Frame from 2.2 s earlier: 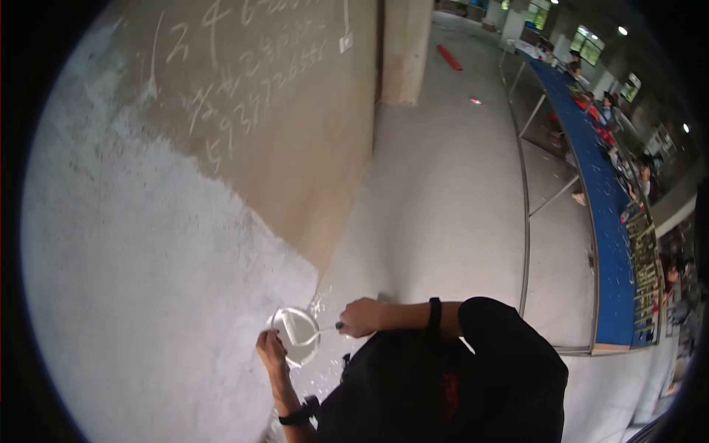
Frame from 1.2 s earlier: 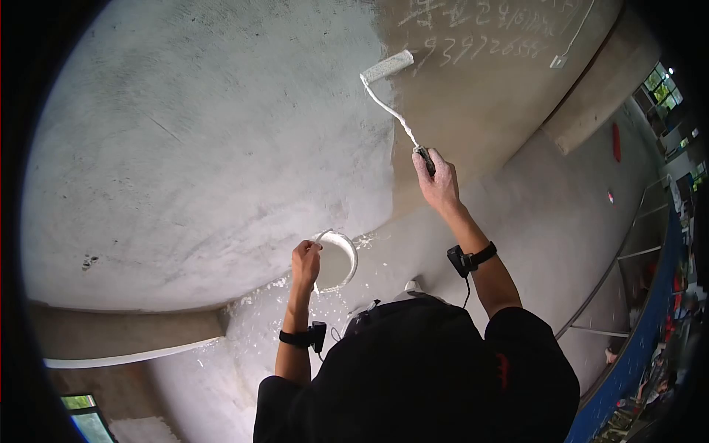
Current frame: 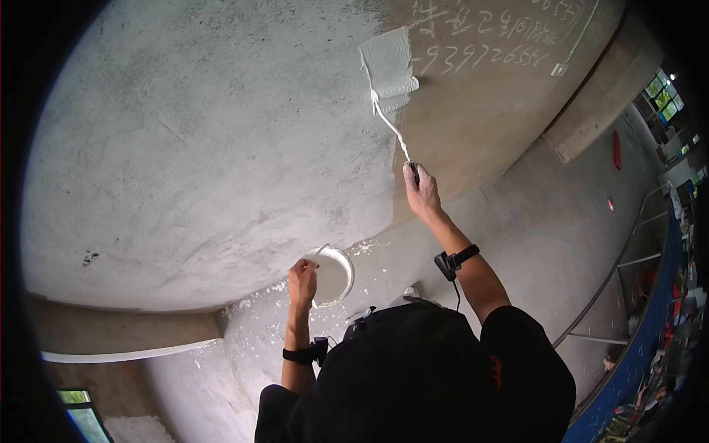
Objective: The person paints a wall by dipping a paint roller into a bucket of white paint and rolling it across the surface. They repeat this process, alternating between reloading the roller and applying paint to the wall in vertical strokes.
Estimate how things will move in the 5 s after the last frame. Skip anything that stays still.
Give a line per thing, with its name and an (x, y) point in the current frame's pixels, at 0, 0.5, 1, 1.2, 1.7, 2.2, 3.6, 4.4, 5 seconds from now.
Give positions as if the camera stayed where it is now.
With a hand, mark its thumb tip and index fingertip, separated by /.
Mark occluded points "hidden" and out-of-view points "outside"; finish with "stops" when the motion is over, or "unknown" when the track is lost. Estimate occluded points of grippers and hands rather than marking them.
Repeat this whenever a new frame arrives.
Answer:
paint roller with black handle: (390, 124) (388, 75) (393, 153) (394, 171) (388, 152) (394, 65) (397, 135) (408, 45) (401, 140)
right hand: (406, 168)/(411, 175) (407, 126)/(411, 137) (407, 188)/(411, 194) (406, 211)/(408, 204) (400, 196)/(400, 186) (405, 112)/(409, 124) (407, 177)/(413, 181) (422, 96)/(424, 109) (415, 180)/(418, 187)

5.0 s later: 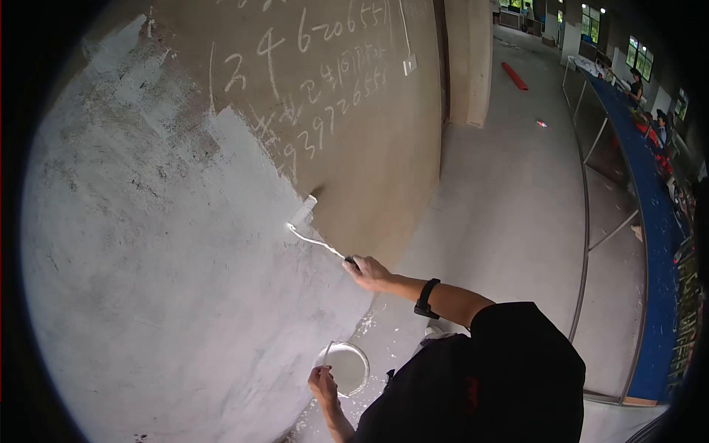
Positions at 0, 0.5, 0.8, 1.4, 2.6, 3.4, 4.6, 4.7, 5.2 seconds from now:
paint roller with black handle: (314, 241) (259, 172) (249, 150) (317, 239) (254, 181) (179, 118) (186, 131) (166, 115) (131, 84)
white paint bucket: (343, 369) (347, 374) (345, 375) (342, 380) (342, 377) (342, 378) (343, 374) (341, 375) (334, 381)
right hand: (344, 265)/(352, 266) (295, 207)/(307, 212) (282, 186)/(297, 193) (340, 262)/(349, 264) (287, 213)/(301, 218) (208, 152)/(230, 161) (222, 166)/(243, 172) (204, 151)/(227, 158) (159, 118)/(184, 125)

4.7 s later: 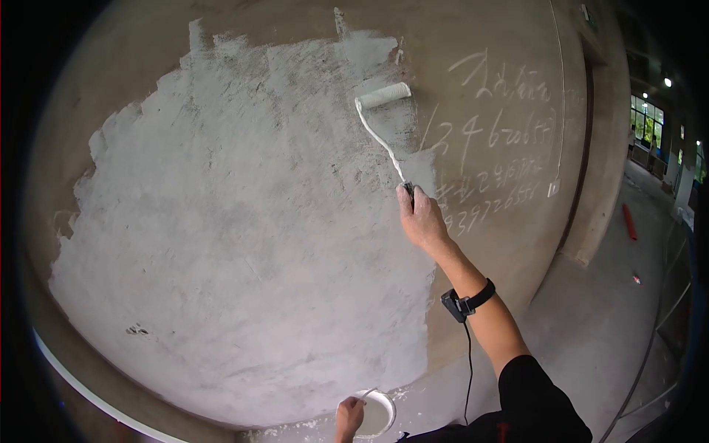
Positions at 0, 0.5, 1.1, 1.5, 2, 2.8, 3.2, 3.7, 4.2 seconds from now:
paint roller with black handle: (381, 142) (367, 98) (398, 237) (415, 301) (424, 339) (416, 306) (387, 243) (407, 129) hidden
left hand: (362, 402)/(361, 404) (355, 404)/(354, 406) (355, 404)/(355, 406) (355, 407)/(354, 410) (354, 409)/(355, 413) (355, 410)/(355, 414) (355, 411)/(355, 415) (352, 411)/(351, 413) (349, 410)/(348, 412)
right hand: (400, 190)/(410, 204) (383, 143)/(392, 160) (410, 277)/(417, 284) (424, 330)/(431, 337) (430, 353)/(439, 360) (427, 332)/(437, 338) (402, 279)/(406, 293) (426, 168)/(422, 192) unknown

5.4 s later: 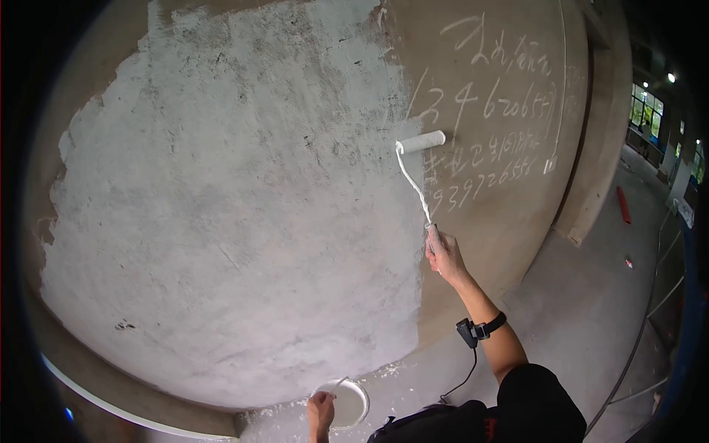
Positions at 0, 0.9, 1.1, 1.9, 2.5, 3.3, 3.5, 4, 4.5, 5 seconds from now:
paint roller with black handle: (415, 187) (419, 322) (405, 337) (382, 409) (404, 396) (401, 400) (403, 400) (401, 389) (411, 383) (408, 381)
white paint bucket: (343, 404) (349, 408) (348, 407) (353, 405) (382, 392) (381, 394) (381, 395) (383, 385) (390, 376) (390, 377)
left hand: (331, 396)/(332, 397) (339, 401)/(340, 403) (338, 398)/(341, 401) (343, 394)/(345, 395) (371, 385)/(376, 388) (371, 384)/(375, 387) (370, 384)/(373, 387) (367, 376)/(370, 379) (372, 366)/(376, 369) (373, 367)/(376, 370)
right hand: (432, 228)/(432, 250) (430, 332)/(438, 348) (424, 341)/(437, 353) (415, 391)/(430, 385) (420, 392)/(434, 389) (415, 402)/(422, 394) (416, 399)/(426, 392) (437, 385)/(445, 379) (444, 381)/(454, 376) (443, 378)/(448, 374)

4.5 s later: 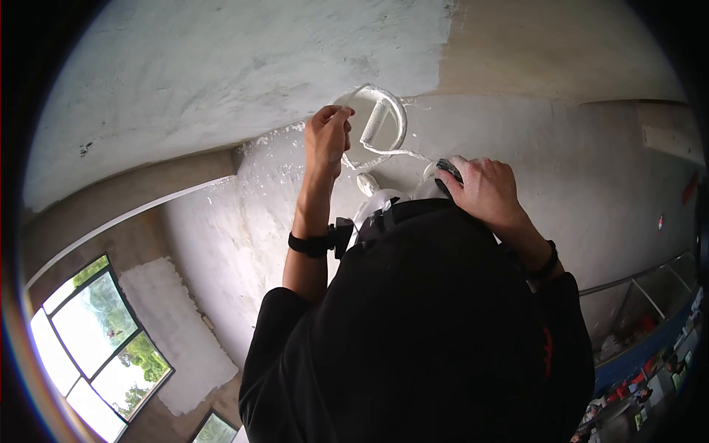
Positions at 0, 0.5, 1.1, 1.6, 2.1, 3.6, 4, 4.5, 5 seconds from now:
paint roller with black handle: (397, 152) (395, 145) (397, 146) (406, 145) (423, 125) hidden hidden hidden hidden
white paint bucket: (370, 128) (371, 130) (377, 133) (373, 134) (359, 143) (338, 155) (337, 152) (342, 151) (347, 155)
left hand: (347, 108)/(353, 113) (350, 110)/(355, 114) (354, 111)/(358, 116) (353, 113)/(358, 117) (337, 121)/(344, 125) (323, 134)/(328, 137) (321, 130)/(327, 134) (326, 129)/(331, 133) (332, 131)/(337, 135)
right hand: (444, 172)/(461, 170) (445, 166)/(456, 162) (446, 170)/(455, 165) (458, 174)/(468, 168) (462, 161)/(471, 159) unknown

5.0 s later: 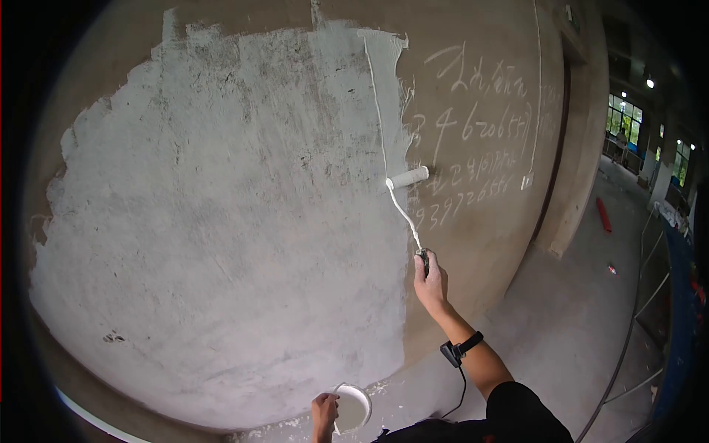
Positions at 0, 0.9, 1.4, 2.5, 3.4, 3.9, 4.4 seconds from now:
paint roller with black handle: (405, 216) (387, 93) (386, 121) (390, 163) (385, 199) (401, 279) (405, 208)
left hand: (334, 396)/(337, 399) (332, 398)/(336, 400) (332, 396)/(336, 399) (321, 403)/(326, 406) stops
right hand: (418, 258)/(422, 254) (397, 138)/(401, 145) (398, 167)/(401, 173) (403, 207)/(410, 214) (397, 242)/(404, 251) (410, 312)/(415, 317) (414, 247)/(419, 251)

